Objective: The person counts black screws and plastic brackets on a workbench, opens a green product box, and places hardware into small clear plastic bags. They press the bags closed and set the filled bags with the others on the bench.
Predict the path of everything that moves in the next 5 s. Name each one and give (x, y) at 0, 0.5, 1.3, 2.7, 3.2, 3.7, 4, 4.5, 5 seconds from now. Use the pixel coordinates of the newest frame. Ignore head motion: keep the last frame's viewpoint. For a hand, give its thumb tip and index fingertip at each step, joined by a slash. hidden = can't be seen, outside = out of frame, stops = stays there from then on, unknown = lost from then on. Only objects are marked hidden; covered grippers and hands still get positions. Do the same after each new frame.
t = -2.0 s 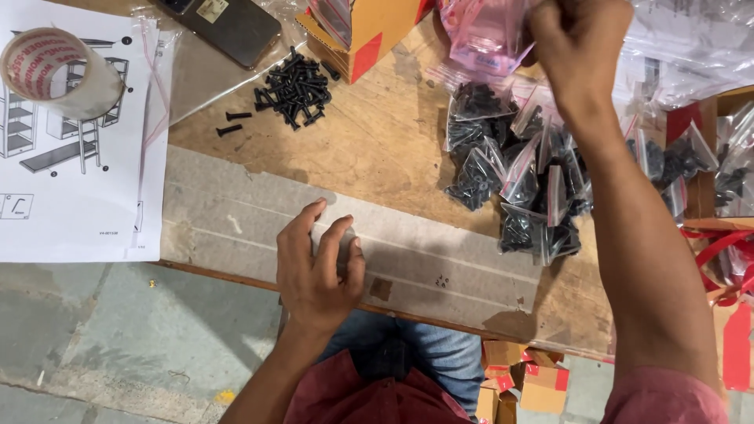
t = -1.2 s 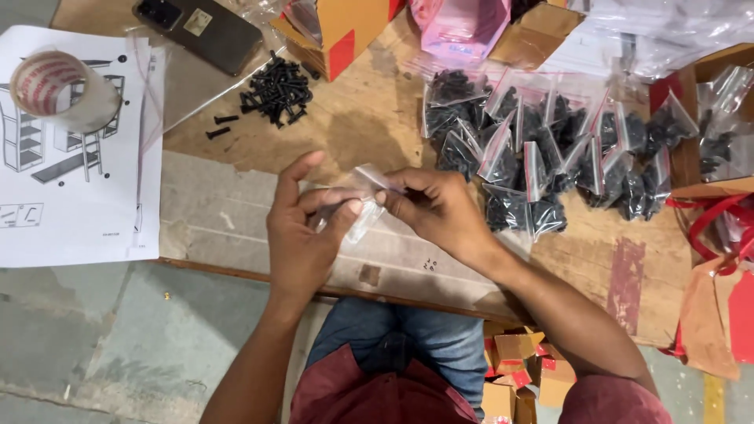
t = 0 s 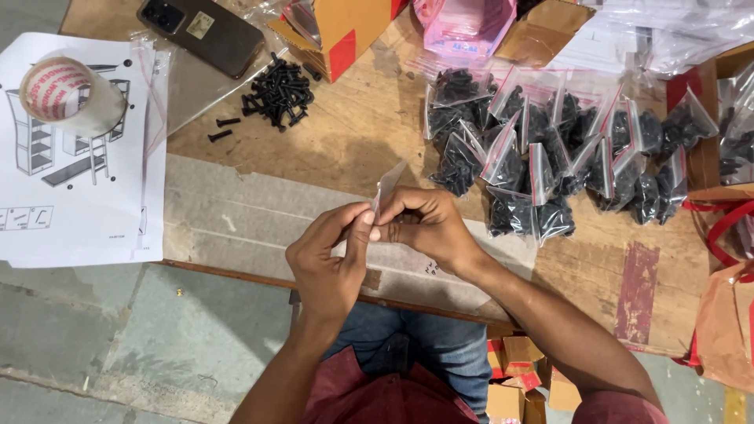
small clear zip bag: (384, 194) (364, 182) (372, 215) (357, 216) (283, 223) (272, 223) stops
black screw: hidden hidden hidden hidden hidden (293, 119) (272, 210) hidden hidden
black screw: hidden hidden hidden hidden hidden (251, 130) (251, 130) (271, 122) (288, 125)
left hand: (368, 215)/(366, 201) (364, 216)/(360, 203) (374, 212)/(366, 206) (362, 233)/(341, 186) (304, 195)/(278, 196) (293, 203)/(266, 202) (305, 207)/(273, 201) stops
right hand: (378, 233)/(379, 227) (377, 228)/(382, 219) (381, 220)/(378, 204) (368, 243)/(349, 226) (303, 149)/(302, 132) (304, 129)/(309, 117) (290, 217)/(279, 195) (297, 122)/(282, 107) (302, 132)/(302, 119)

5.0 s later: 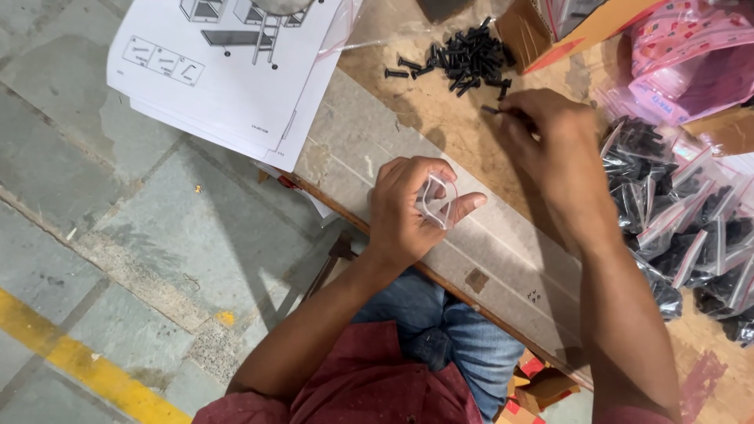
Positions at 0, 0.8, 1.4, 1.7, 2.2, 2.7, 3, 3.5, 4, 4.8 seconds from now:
small clear zip bag: (437, 201) (437, 214) (478, 205) (487, 193) (456, 172) (462, 176) (460, 178) (466, 177) (450, 191) (446, 187)
black screw: (491, 110) (451, 193) hidden hidden hidden hidden hidden hidden hidden hidden
few black screws: hidden hidden hidden hidden hidden (535, 109) (542, 115) (496, 173) hidden hidden
left hand: (481, 206)/(449, 182) (476, 217)/(456, 181) (506, 247)/(500, 167) (502, 217)/(501, 165) (494, 164)/(471, 148) (498, 171)/(475, 164) (495, 174)/(476, 165) (492, 179)/(478, 145) (487, 178)/(467, 166) (483, 176)/(460, 164)
right hand: (497, 123)/(500, 109) (472, 231)/(444, 201) (518, 228)/(480, 212) (527, 222)/(492, 198) (500, 109)/(498, 82) (527, 119)/(528, 101) (554, 127)/(566, 99) (516, 198)/(499, 137) (536, 119)/(531, 88) (488, 126)/(488, 107)

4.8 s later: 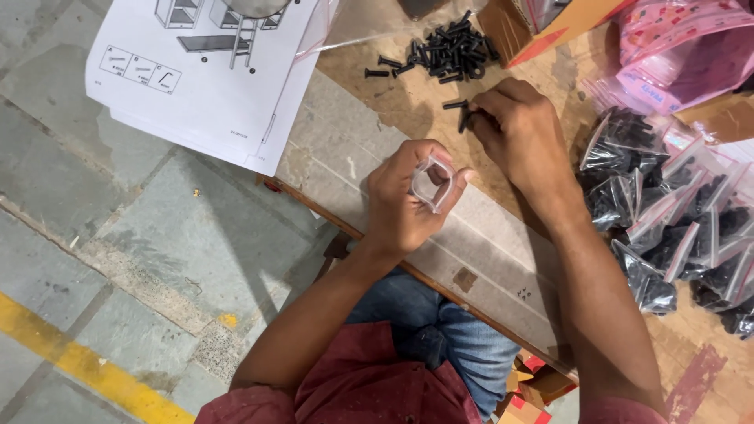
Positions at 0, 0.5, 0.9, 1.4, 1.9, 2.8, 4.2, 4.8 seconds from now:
small clear zip bag: (431, 184) (419, 178) (400, 182) (394, 157) (401, 171) (431, 186) (442, 204) (446, 207)
few black screws: (462, 114) (469, 127) (432, 143) (471, 123) (480, 103) (454, 176) hidden hidden
few black screws: hidden hidden hidden hidden hidden hidden (450, 99) (417, 106)
left hand: (468, 172)/(444, 161) (459, 167)/(438, 157) (444, 166)/(418, 156) (440, 158)/(423, 137) (423, 151)/(420, 129) (472, 193)/(459, 159) (486, 210)/(469, 185) (488, 218)/(473, 191)
right hand: (476, 121)/(475, 103) (493, 136)/(469, 113) (445, 166)/(436, 140) (470, 128)/(473, 115) (477, 120)/(478, 105) (461, 182)/(457, 160) (462, 94)/(464, 78) (424, 118)/(422, 99)

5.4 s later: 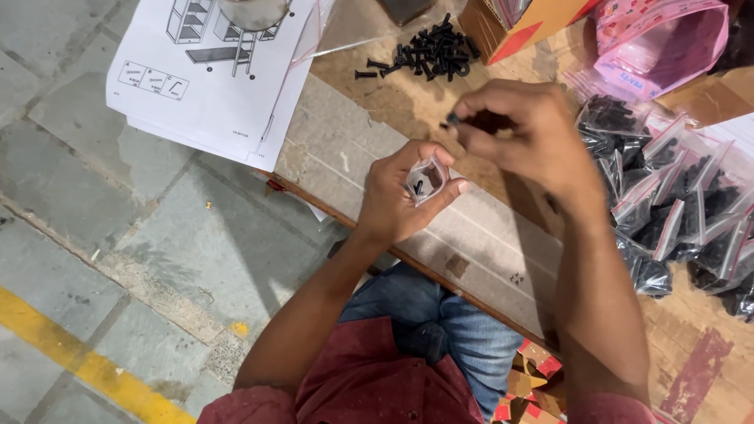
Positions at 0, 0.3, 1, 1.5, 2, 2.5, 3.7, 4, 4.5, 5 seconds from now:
small clear zip bag: (425, 180) (426, 178) (420, 177) (410, 170) (388, 167) (408, 170) (432, 209) (437, 209) (437, 205) (429, 199)
few black screws: (450, 119) (444, 159) (428, 172) hidden hidden hidden hidden hidden hidden hidden
few black screws: hidden hidden hidden hidden hidden hidden (439, 109) (461, 130) (476, 127) (444, 193)
left hand: (462, 185)/(446, 162) (462, 185)/(450, 155) (460, 192)/(454, 162) (446, 191)/(446, 148) (387, 129)/(408, 120) (442, 171)/(436, 156) (465, 227)/(458, 198) (471, 227)/(464, 198) (474, 225)/(468, 194) (468, 215)/(457, 190)
right hand: (468, 130)/(462, 112) (461, 175)/(450, 148) (462, 184)/(430, 154) (454, 177)/(417, 151) (463, 167)/(438, 135) (507, 137)/(492, 108) (442, 119)/(439, 99) (460, 142)/(465, 122) (479, 141)/(481, 125) (450, 204)/(434, 191)

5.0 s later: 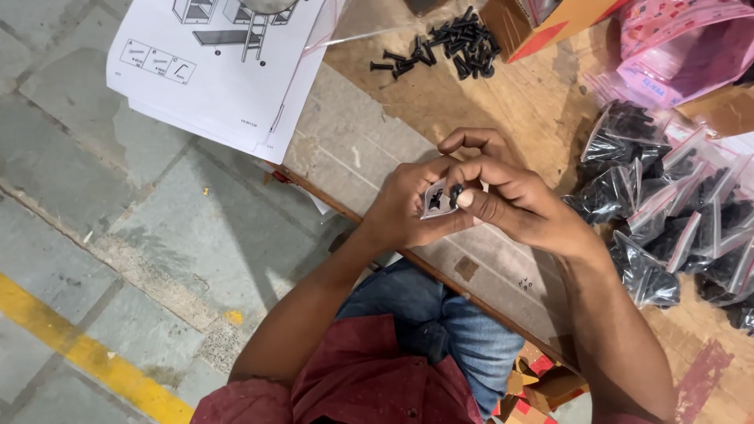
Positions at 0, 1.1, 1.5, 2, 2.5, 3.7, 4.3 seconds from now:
small clear zip bag: (438, 199) (440, 207) (441, 205) (438, 206) (440, 204) (445, 214) (440, 215)
few black screws: hidden (430, 53) (432, 75) (428, 71) (466, 191) hidden hidden
few black screws: hidden hidden hidden hidden hidden (429, 66) (407, 65)
left hand: (479, 217)/(468, 191) (476, 228)/(469, 197) (477, 227)/(469, 196) (473, 227)/(468, 197) (474, 224)/(469, 187) (479, 235)/(472, 204) (475, 239)/(467, 205)
right hand: (462, 206)/(445, 191) (429, 69)/(456, 66) (445, 92)/(454, 85) (430, 81)/(440, 78) (498, 203)/(493, 184) (434, 76)/(437, 63) (430, 74)/(428, 48)

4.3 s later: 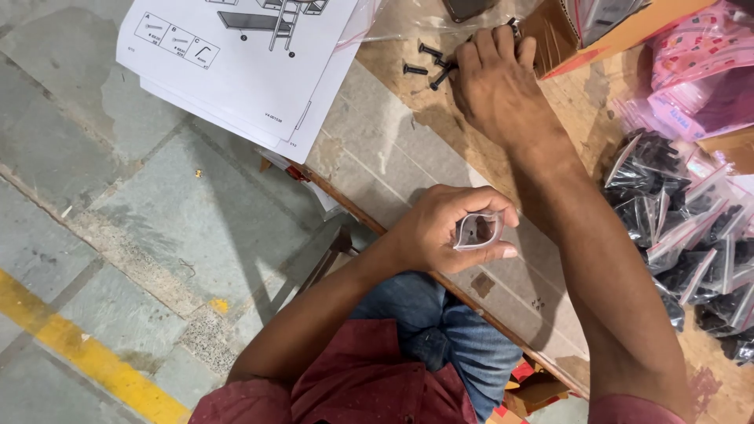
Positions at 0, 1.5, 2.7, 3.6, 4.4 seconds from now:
few black screws: (445, 71) (467, 82) hidden hidden hidden
few black screws: hidden hidden hidden (535, 85) (572, 79)
right hand: (467, 83)/(470, 57) (466, 93)/(483, 83) (530, 206)/(517, 153) (529, 95)/(542, 70) (589, 90)/(590, 89)

